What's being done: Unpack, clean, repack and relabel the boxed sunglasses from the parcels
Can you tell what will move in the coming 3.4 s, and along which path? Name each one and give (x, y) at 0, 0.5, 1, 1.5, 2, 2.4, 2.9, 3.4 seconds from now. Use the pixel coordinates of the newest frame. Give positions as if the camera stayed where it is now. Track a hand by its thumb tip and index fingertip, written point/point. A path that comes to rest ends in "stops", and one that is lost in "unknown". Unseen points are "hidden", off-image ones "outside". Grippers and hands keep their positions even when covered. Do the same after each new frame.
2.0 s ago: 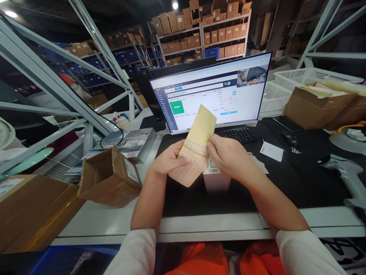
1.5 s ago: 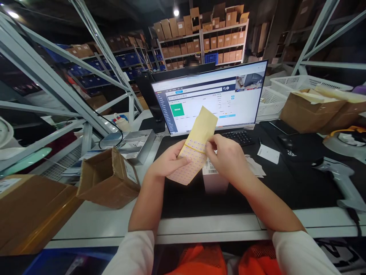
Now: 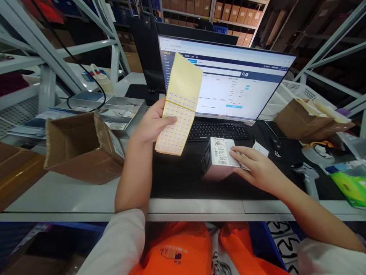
yellow sticker sheet: (179, 105) (194, 113) (195, 129) (150, 125) (155, 129) (157, 130) (157, 130) hidden
white sunglasses box: (220, 159) (221, 161) (219, 161) (219, 161) (219, 161) (219, 161) (213, 171) outside
left hand: (180, 119)/(178, 102) (186, 132)/(189, 111) (191, 139)/(198, 117) (154, 120)/(150, 110) (160, 114)/(157, 116) (194, 125)/(194, 116) (212, 182)/(202, 146) (238, 206)/(246, 190)
right hand: (235, 168)/(228, 152) (236, 167)/(231, 156) (248, 183)/(245, 173) (251, 195)/(247, 189) (255, 193)/(249, 189) (257, 193)/(250, 189) (276, 207)/(259, 192) outside

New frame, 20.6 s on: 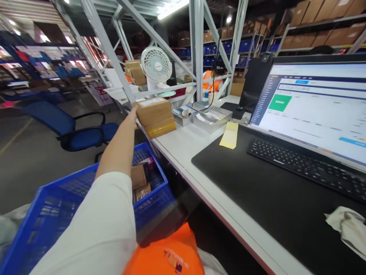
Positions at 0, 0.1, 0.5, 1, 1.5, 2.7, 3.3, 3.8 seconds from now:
taped cardboard parcel with shipping label: (153, 112) (154, 111) (162, 115) (175, 122) (331, 183) (319, 190) (311, 191) (279, 172)

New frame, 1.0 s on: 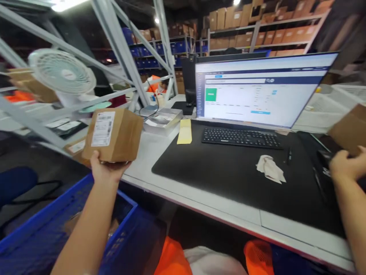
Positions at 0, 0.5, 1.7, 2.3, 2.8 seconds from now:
taped cardboard parcel with shipping label: (113, 136) (248, 144) (246, 152) (242, 154) (221, 150)
left hand: (100, 146)/(111, 143) (232, 163)/(208, 138) (224, 160)/(224, 153) (224, 166)/(222, 143) (213, 148)/(205, 129)

